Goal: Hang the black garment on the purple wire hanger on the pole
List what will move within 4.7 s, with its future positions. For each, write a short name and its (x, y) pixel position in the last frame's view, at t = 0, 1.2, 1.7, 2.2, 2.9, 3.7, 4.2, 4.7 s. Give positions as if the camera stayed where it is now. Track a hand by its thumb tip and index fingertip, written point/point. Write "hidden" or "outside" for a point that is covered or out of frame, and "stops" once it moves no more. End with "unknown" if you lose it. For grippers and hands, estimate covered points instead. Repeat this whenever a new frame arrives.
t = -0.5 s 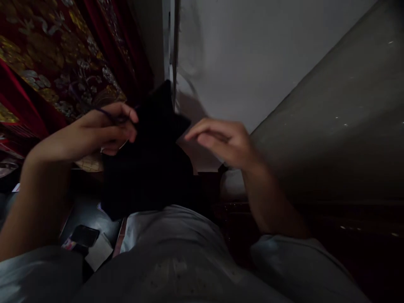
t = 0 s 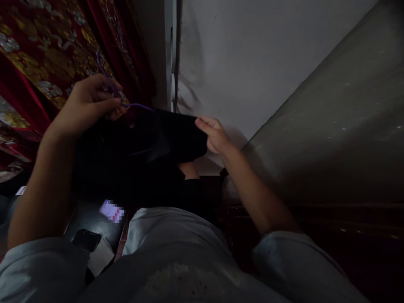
black garment: (139, 151) (178, 124) (174, 126) (175, 127) (164, 123) (175, 121) (184, 125) (182, 165)
purple wire hanger: (129, 114) (175, 94) stops
left hand: (125, 103)/(120, 90) (177, 168)/(177, 167) (173, 180)/(167, 169) (177, 180)/(179, 179) (180, 155)/(180, 149) unknown
right hand: (194, 118)/(190, 124) (244, 110)/(250, 97) (169, 178)/(174, 176) (176, 179)/(181, 181) (185, 84)/(182, 103) (175, 142)/(179, 148) (210, 150)/(211, 152) (195, 153)/(194, 148)

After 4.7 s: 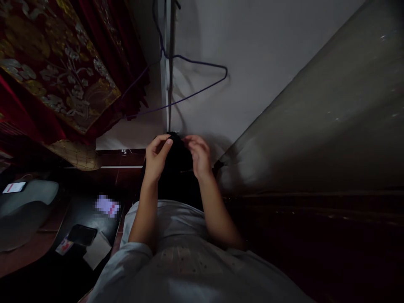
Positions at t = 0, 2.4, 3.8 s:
black garment: (177, 158) (169, 137) (180, 114)
purple wire hanger: (170, 82) (170, 82) (164, 62)
left hand: (173, 139)/(174, 139) (128, 130)/(124, 129) (144, 76)/(140, 75)
right hand: (190, 145)/(189, 140) (188, 97)/(202, 101) unknown

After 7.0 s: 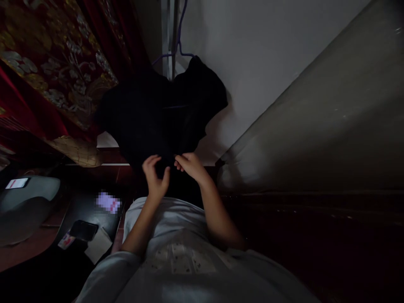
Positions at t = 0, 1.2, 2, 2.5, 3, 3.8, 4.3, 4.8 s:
black garment: (165, 116) (176, 115) (187, 100) (185, 106) (176, 131) (174, 154) (194, 158) (161, 140)
left hand: (165, 168)/(158, 160) (177, 114)/(174, 96) unknown
right hand: (174, 156)/(177, 166) (185, 84)/(183, 104) (185, 136)/(186, 146) (208, 129)/(208, 143) (178, 163)/(183, 171) (182, 145)/(173, 145) (210, 128)/(219, 138) (176, 100)/(174, 97)

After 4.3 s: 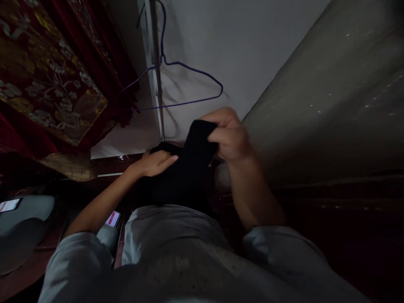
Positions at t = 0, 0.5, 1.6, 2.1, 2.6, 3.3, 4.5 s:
black garment: (186, 164) (154, 147) (176, 125) (192, 118) (177, 116) (172, 136) (155, 95)
purple wire hanger: (169, 86) (169, 86) (163, 77) (160, 69) (161, 66) (134, 64) (145, 54)
right hand: (196, 136)/(206, 144) (165, 107)/(163, 105) (232, 89)/(235, 77) unknown

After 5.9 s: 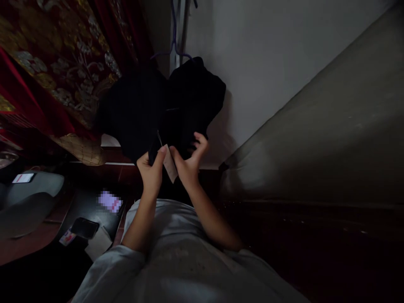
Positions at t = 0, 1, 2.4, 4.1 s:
black garment: (164, 109) (177, 116) (171, 107) (182, 162)
left hand: (164, 149)/(155, 168) (179, 167)/(180, 163) (177, 147)/(177, 144) (183, 147)/(181, 151)
right hand: (180, 147)/(197, 134) (179, 159)/(187, 174) (181, 78)/(180, 97) (203, 144)/(203, 147)

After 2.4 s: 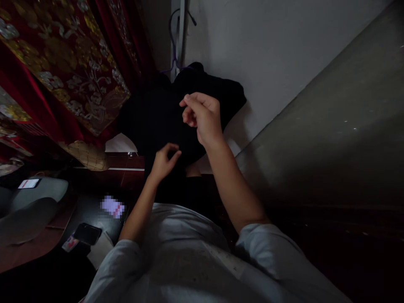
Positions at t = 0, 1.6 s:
black garment: (174, 114) (185, 166)
right hand: (182, 89)/(182, 105) (205, 148)/(205, 151)

